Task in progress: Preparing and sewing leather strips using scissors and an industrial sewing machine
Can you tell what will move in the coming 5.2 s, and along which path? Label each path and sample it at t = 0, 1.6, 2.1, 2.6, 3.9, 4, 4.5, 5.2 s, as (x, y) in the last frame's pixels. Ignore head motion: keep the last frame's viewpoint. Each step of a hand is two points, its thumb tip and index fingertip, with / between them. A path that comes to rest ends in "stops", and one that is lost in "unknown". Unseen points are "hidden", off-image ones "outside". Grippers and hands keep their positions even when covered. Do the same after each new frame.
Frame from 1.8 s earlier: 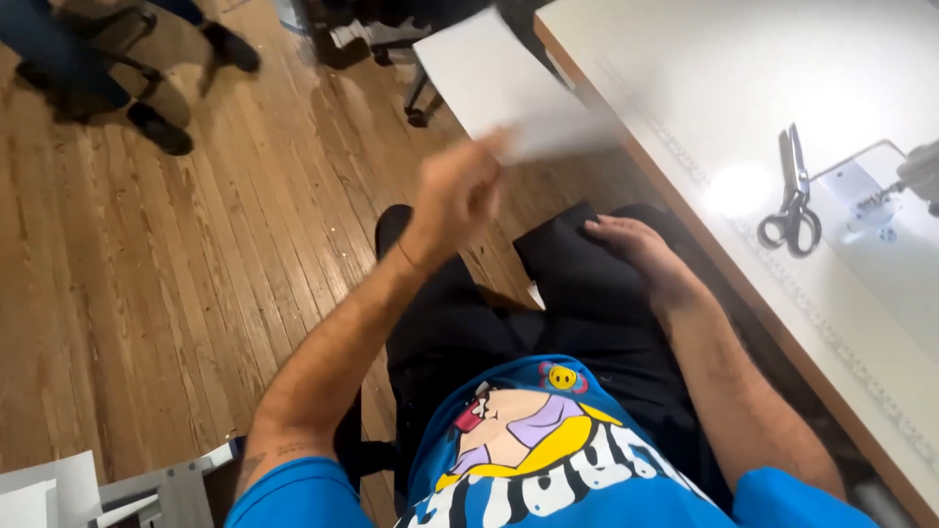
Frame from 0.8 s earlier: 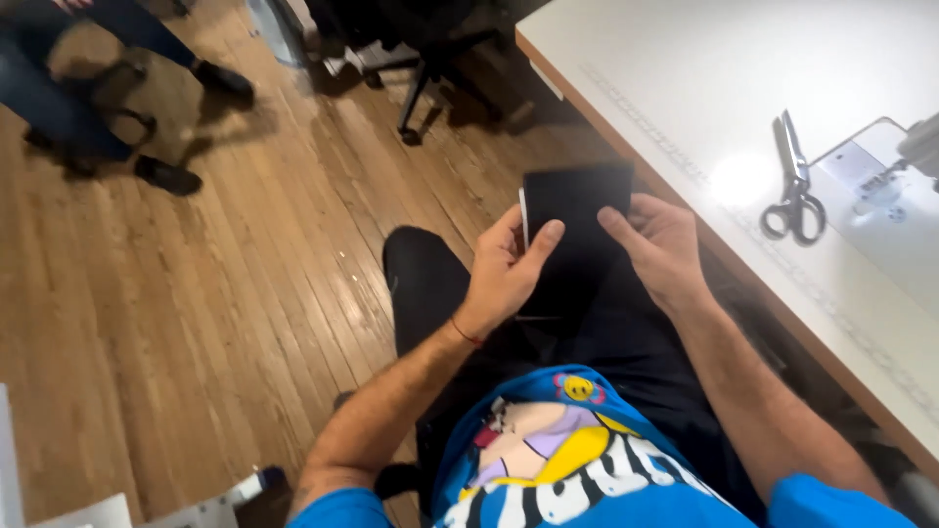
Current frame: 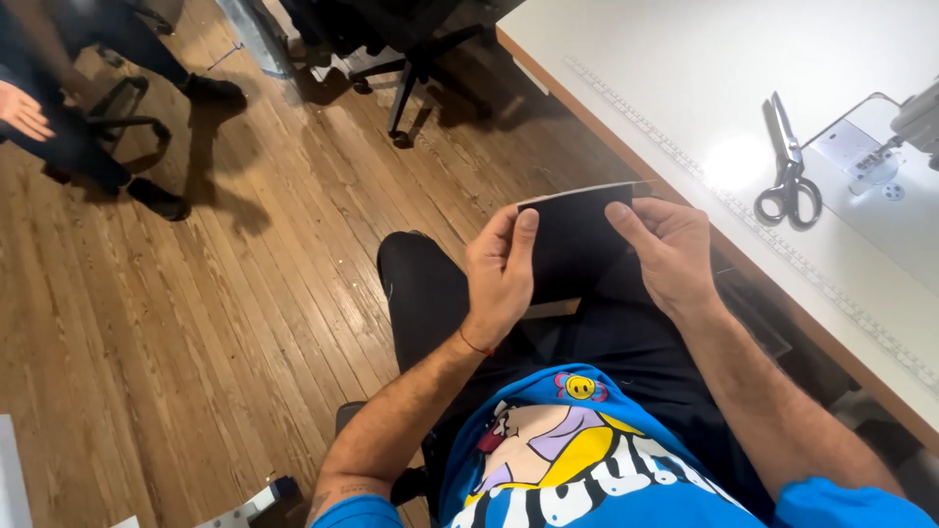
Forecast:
black and white leather strip: (575, 239) outside (716, 142) (715, 165) (730, 146) (731, 146) (732, 145) (733, 153)
black-handled scissors: (789, 169) (824, 268) outside stops
left hand: (527, 211)/(542, 203) outside (820, 126)/(799, 132) (786, 159)/(771, 162) (810, 151)/(775, 134) (810, 151)/(775, 134) (810, 149)/(774, 133) (810, 146)/(790, 145)
right hand: (617, 206)/(610, 209) (784, 305)/(790, 286) outside (739, 250)/(779, 216) (758, 239)/(814, 204) (758, 239)/(815, 204) (759, 239)/(813, 204) (864, 276)/outside

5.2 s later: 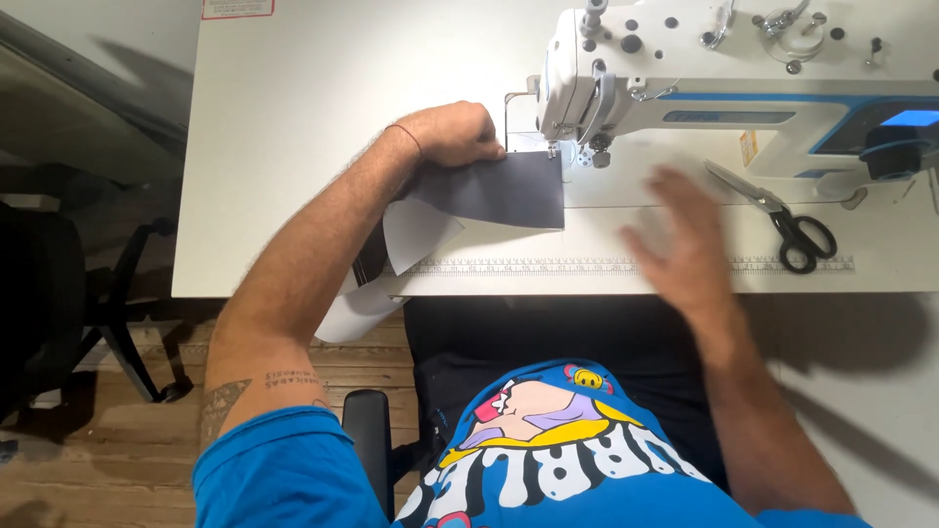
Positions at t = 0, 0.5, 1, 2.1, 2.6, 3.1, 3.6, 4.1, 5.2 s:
black and white leather strip: (458, 198) (456, 195) (454, 189) (456, 178) (457, 166) (457, 166) (459, 165) (455, 154) (450, 130)
left hand: (499, 154)/(486, 158) (501, 151)/(473, 163) (499, 146)/(476, 159) (500, 136)/(468, 145) (501, 123)/(467, 132) (499, 123)/(468, 135) (500, 121)/(472, 133) (499, 108)/(478, 118) (498, 81)/(478, 90)
right hand: (622, 228)/(650, 181) (760, 217)/(819, 184) (764, 212)/(793, 200) (772, 219)/(819, 188) (767, 218)/(817, 189) (770, 224)/(790, 203) (766, 219)/(823, 185) (765, 216)/(819, 185) (765, 219)/(802, 197)

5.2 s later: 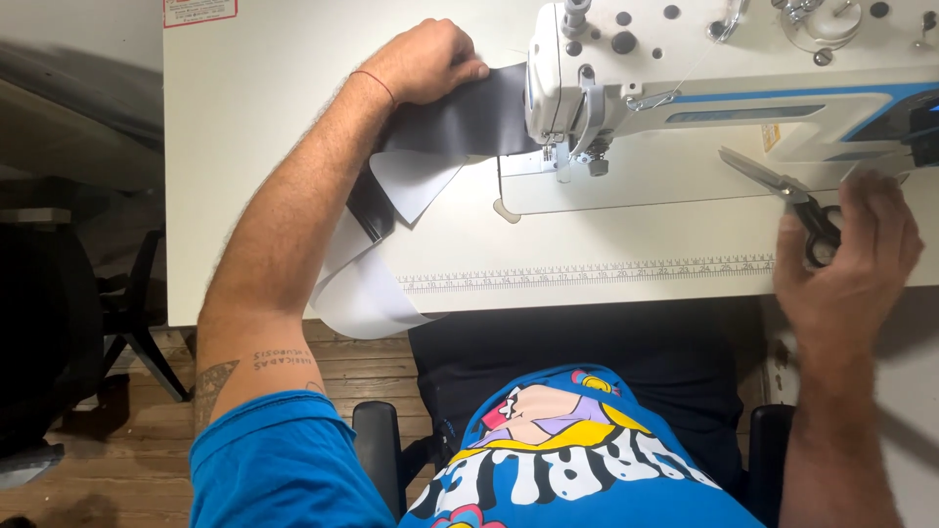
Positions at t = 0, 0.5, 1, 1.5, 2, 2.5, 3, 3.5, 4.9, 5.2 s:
black and white leather strip: (437, 129) (442, 140) (438, 131) (441, 131) (440, 133) (431, 148) (414, 177) (438, 231) (447, 259) (442, 314)
black-handled scissors: (794, 195) (794, 195) (794, 195) (794, 195) (794, 195) (801, 195) (755, 216) (576, 248) (581, 237) (539, 275)
left hand: (485, 71)/(465, 81) (484, 83)/(464, 94) (483, 73)/(460, 84) (483, 73)/(463, 81) (479, 77)/(459, 87) (460, 77)/(440, 95) (430, 99)/(418, 122) (414, 148)/(410, 162) (413, 222)/(416, 229) (390, 325)/(398, 320)
right hand: (792, 216)/(835, 189) (786, 217)/(819, 194) (790, 228)/(858, 188) (796, 215)/(813, 205) (835, 226)/(848, 222) (832, 246)/(836, 213) (754, 270)/(777, 260) (607, 245)/(590, 296) (595, 294)/(586, 320) (537, 371)/(539, 350)

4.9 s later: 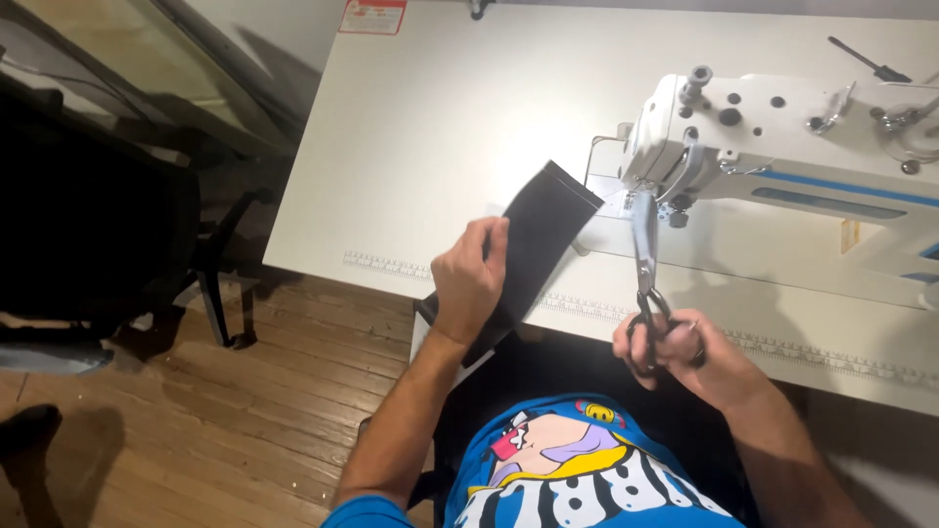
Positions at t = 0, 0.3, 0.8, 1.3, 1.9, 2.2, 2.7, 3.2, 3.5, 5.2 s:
black and white leather strip: (521, 264) (510, 303) (532, 461) outside outside outside outside outside outside outside
black-handled scissors: (646, 279) (598, 303) (624, 325) (540, 461) outside outside outside outside outside hidden
left hand: (503, 224)/(501, 231) (464, 299)/(470, 298) (437, 510)/(426, 458) outside outside outside outside outside outside outside
right hand: (648, 330)/(631, 355) (574, 387)/(580, 370) (536, 403)/(569, 390) outside outside outside outside outside outside (485, 362)/(448, 355)

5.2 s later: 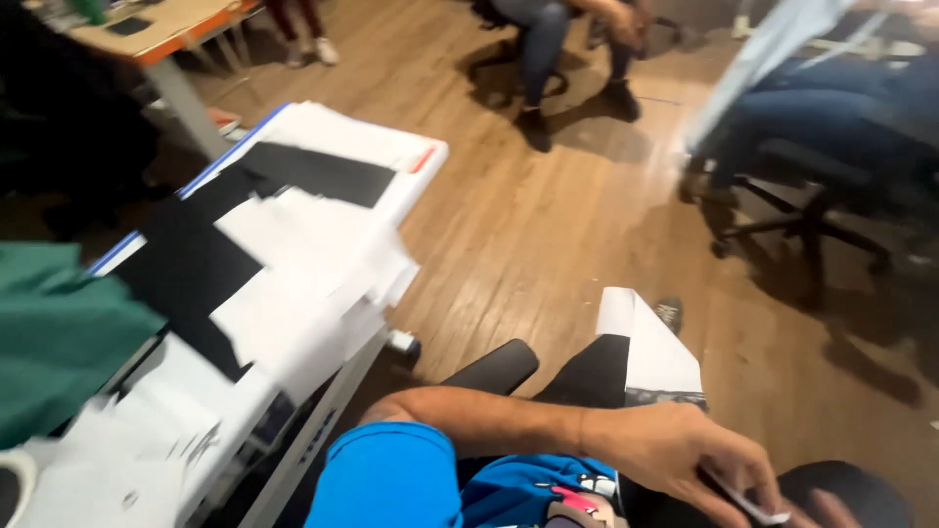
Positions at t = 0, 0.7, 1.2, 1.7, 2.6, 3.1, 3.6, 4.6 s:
black and white leather strip: (660, 396) (691, 440) (751, 375) (632, 414) (644, 381) (690, 402) (753, 316) (815, 250)
left hand: (734, 524)/(763, 496) (630, 427)/(652, 390) (673, 319)/(664, 311) (705, 393)/(706, 395) (732, 470)/(698, 462) (799, 382)/(741, 380) (814, 239)/(713, 214) (773, 111)/(687, 87)
right hand: (888, 495)/(878, 449) (764, 439)/(765, 443) (925, 410)/(916, 410) (694, 462)/(681, 418) (655, 407)/(652, 400) unknown

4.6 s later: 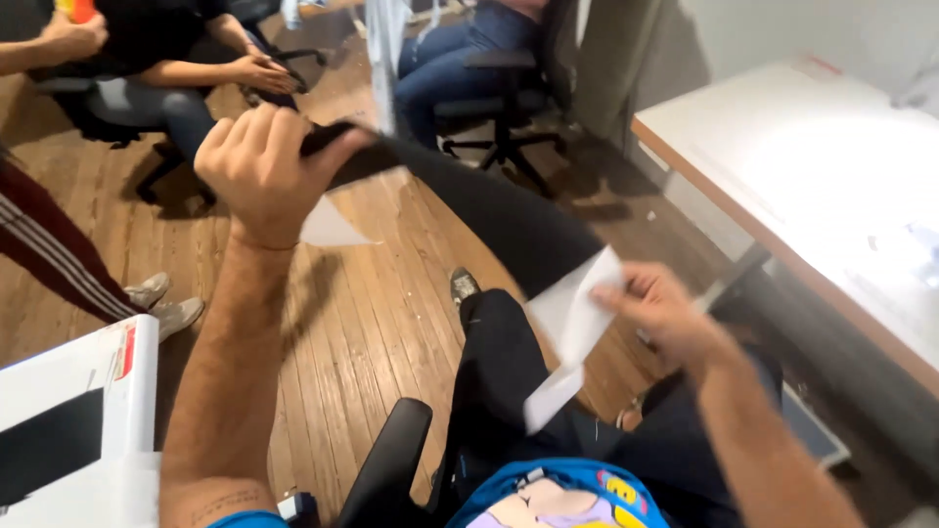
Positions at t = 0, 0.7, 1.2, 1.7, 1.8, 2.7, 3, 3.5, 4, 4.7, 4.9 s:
black and white leather strip: (491, 213) (713, 328) (851, 288) (861, 241) (850, 236) (814, 198) (815, 197) (811, 197) (817, 194) stops
left hand: (376, 141)/(299, 156) (486, 162)/(511, 154) (662, 119)/(663, 132) (849, 260)/(878, 248) (835, 244)/(861, 238) (889, 268)/(910, 261) (908, 272)/(920, 250) (905, 273)/(909, 243) (909, 268)/(913, 239) (916, 271)/(915, 234) (910, 278)/(917, 222)
right hand: (595, 300)/(579, 293) (932, 479)/(928, 475) outside outside outside (901, 298)/(938, 284) (910, 297)/outside (908, 302)/(936, 287) (910, 296)/outside (931, 297)/outside outside

